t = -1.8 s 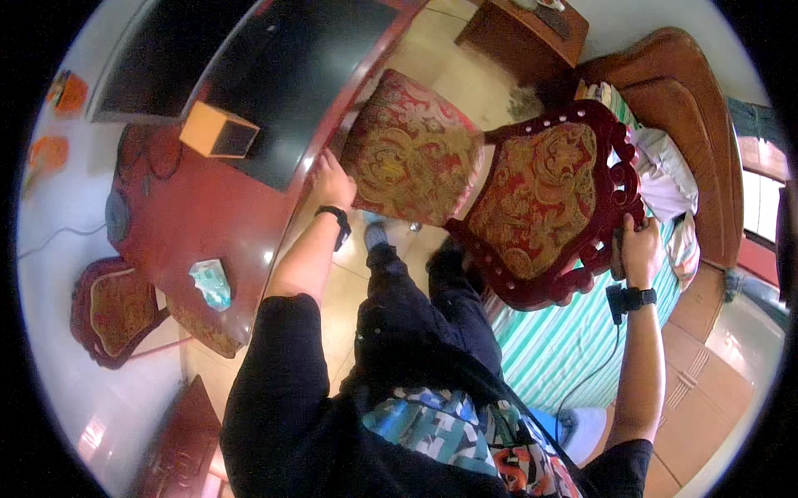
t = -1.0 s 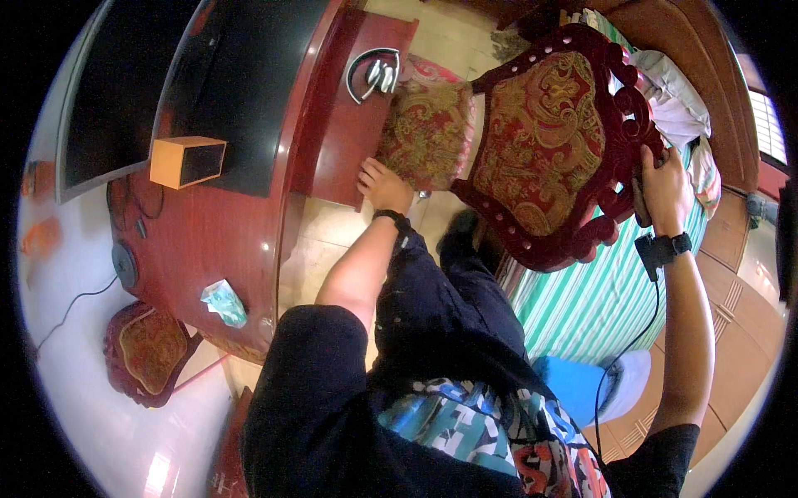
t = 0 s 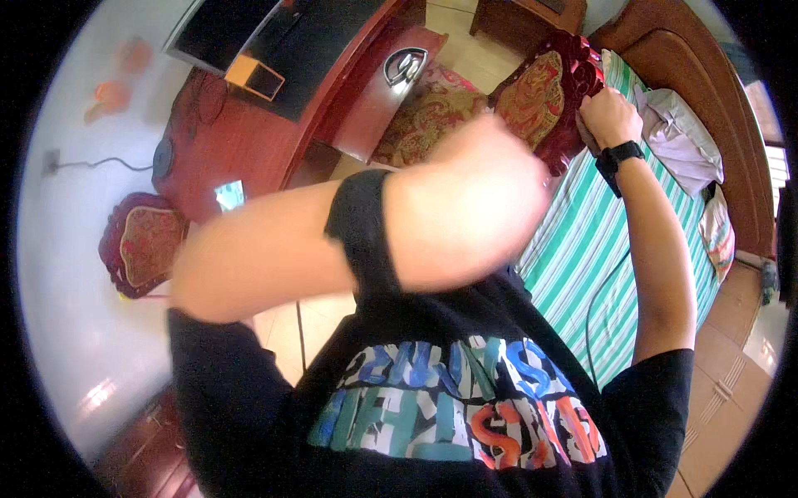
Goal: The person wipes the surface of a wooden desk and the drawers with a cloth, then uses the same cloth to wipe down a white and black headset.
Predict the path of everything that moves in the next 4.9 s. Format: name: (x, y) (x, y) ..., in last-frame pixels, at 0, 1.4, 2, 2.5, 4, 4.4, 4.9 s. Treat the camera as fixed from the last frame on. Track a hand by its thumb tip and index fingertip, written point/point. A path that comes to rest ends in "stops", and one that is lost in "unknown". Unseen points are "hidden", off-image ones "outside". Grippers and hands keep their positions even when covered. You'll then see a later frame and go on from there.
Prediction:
white and black headset: (404, 66) (401, 66) (390, 52) (402, 28) (243, 212) (147, 186) (192, 210)
brown-gray cloth: (586, 134) (590, 156) (593, 154) (579, 139) (333, 190) (240, 203) (279, 172)
left hand: (503, 226)/(490, 217) (404, 80)/(398, 66) (377, 40)/(391, 41) (349, 15)/(407, 4) (187, 201)/(258, 125) (129, 181)/(144, 152) (180, 208)/(193, 188)
right hand: (589, 91)/(598, 99) (595, 120)/(613, 128) (598, 126)/(615, 130) (582, 101)/(601, 109) (286, 161)/(286, 98) (229, 184)/(227, 157) (264, 162)/(279, 141)

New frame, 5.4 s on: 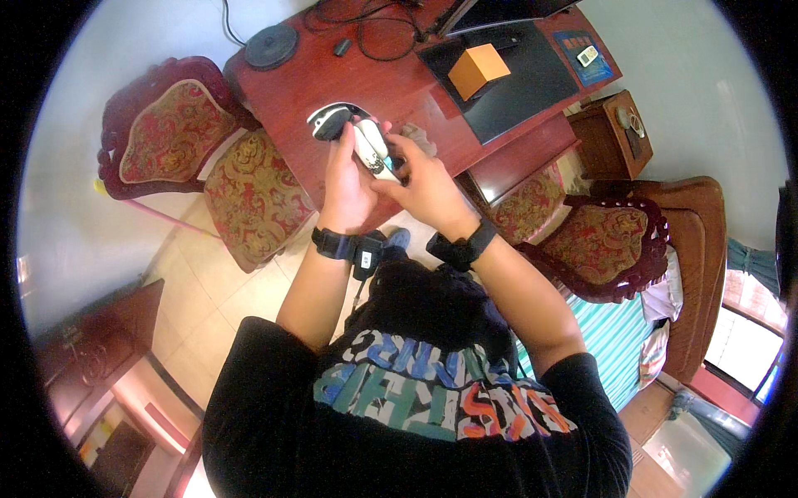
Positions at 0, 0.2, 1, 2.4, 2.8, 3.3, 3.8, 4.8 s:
white and black headset: (357, 139) (364, 142) (481, 140) (519, 148) (412, 143) (342, 132) (356, 68) (394, 96)
brown-gray cloth: (415, 139) (415, 139) (415, 139) (415, 139) (415, 139) (423, 160) (354, 108) (510, 197)
left hand: (343, 122)/(362, 116) (338, 116)/(363, 114) (398, 158)/(413, 139) (474, 172)/(461, 142) (359, 139)/(371, 149) (340, 143)/(345, 139) (353, 133)/(355, 121) (380, 129)/(379, 122)
right hand: (376, 184)/(390, 134) (397, 198)/(397, 152) (507, 190)/(498, 177) (549, 166)/(545, 158) (446, 140)/(433, 131) (430, 184)/(417, 159) (370, 135)/(345, 106) (511, 179)/(506, 187)

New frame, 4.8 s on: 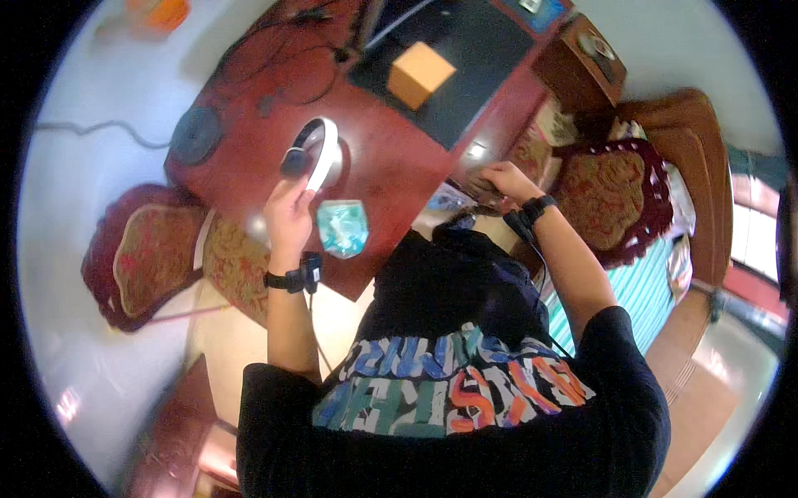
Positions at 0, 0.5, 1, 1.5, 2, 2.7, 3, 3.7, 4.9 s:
white and black headset: (312, 154) (347, 133) (379, 132) (379, 132) (379, 132) (379, 132) hidden hidden hidden
brown-gray cloth: (483, 187) (554, 230) (514, 169) (508, 156) (535, 86) (523, 72) (525, 76) (529, 84) (532, 83)
left hand: (315, 187)/(312, 179) (361, 168)/(364, 157) (493, 137)/(503, 118) (499, 102)/(503, 69) (495, 109)/(500, 77) unknown
right hand: (478, 169)/(476, 176) (555, 223)/(551, 224) (509, 175)/(514, 159) (507, 164)/(504, 159) (526, 88)/(531, 81) (515, 81)/(519, 69) (490, 69)/(485, 65) (524, 94)/(533, 84) (526, 97)/(527, 79)

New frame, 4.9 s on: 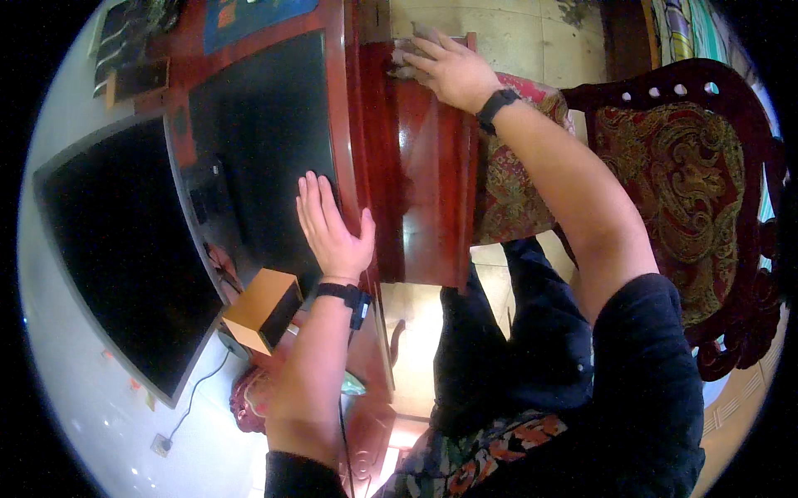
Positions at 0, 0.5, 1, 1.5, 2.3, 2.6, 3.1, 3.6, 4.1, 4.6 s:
brown-gray cloth: (414, 56) (418, 225) (442, 69) (439, 258) (406, 241) (396, 228) (402, 235) (407, 242) (411, 248) (419, 277)
right hand: (428, 84)/(400, 60) (435, 239)/(417, 219) (445, 89)/(450, 56) (448, 267)/(443, 248) (420, 255)/(402, 238) (410, 238)/(391, 223) (342, 178)/(337, 171) (368, 277)/(360, 279) (428, 261)/(408, 260) (428, 292)/(414, 282)

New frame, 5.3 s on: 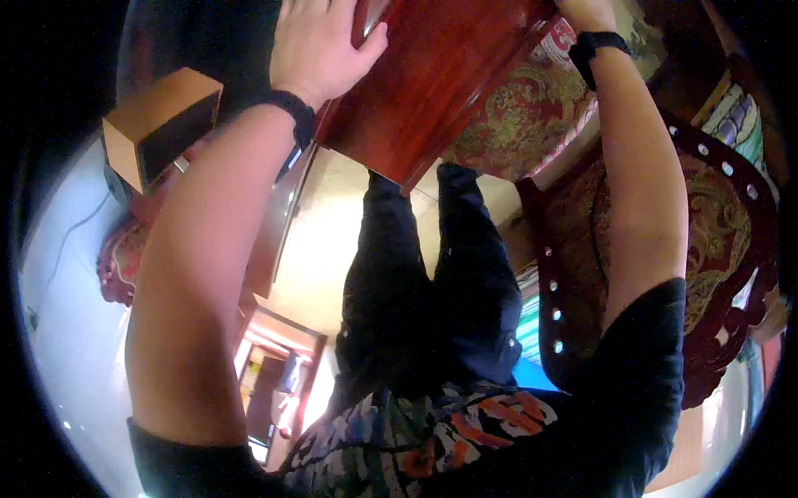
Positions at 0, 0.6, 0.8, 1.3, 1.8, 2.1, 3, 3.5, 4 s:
brown-gray cloth: (401, 110) (446, 62) (390, 153) (327, 149) (369, 176) (391, 104) hidden hidden hidden
left hand: (370, 24)/outside (379, 19)/outside (375, 16)/outside stops
right hand: outside (461, 81)/(453, 52) (404, 167)/(397, 144) (326, 154)/(316, 141) (379, 187)/(364, 173) (421, 115)/(405, 89) outside outside (337, 9)/outside

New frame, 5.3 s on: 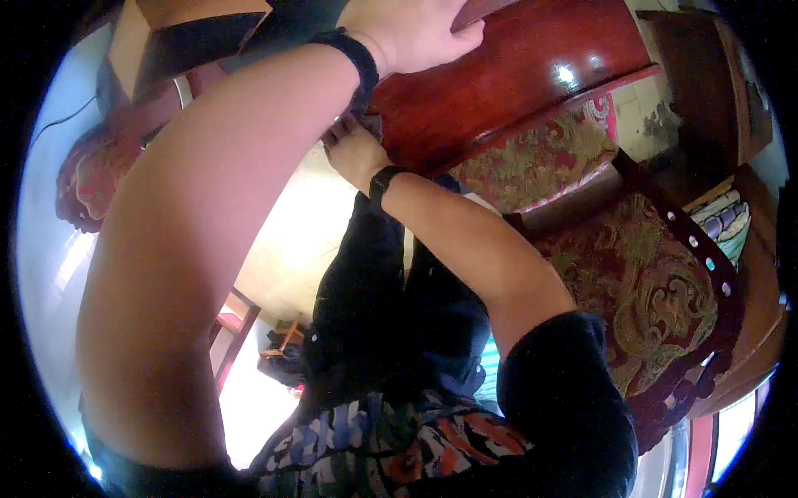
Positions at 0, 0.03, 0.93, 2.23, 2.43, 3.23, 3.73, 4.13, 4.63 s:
brown-gray cloth: (358, 127) (360, 128) (538, 86) (607, 55) (606, 52) (549, 54) (397, 108) (375, 132) (489, 45)
red wooden sliding keyboard drawer: (499, 85) (499, 85) (499, 85) (499, 85) (499, 85) (516, 60) (457, 22) (457, 28) (492, 30)
left hand: (482, 18)/outside (480, 19)/outside (474, 9)/outside (443, 7)/outside (445, 10)/outside (465, 3)/outside outside outside (456, 4)/outside
right hand: (338, 151)/(332, 136) (340, 152)/(333, 136) (562, 119)/(545, 86) (649, 53)/(630, 39) (641, 37)/(615, 24) (597, 56)/(579, 46) (403, 99)/(427, 104) (378, 125)/(401, 125) (463, 48)/(502, 37)

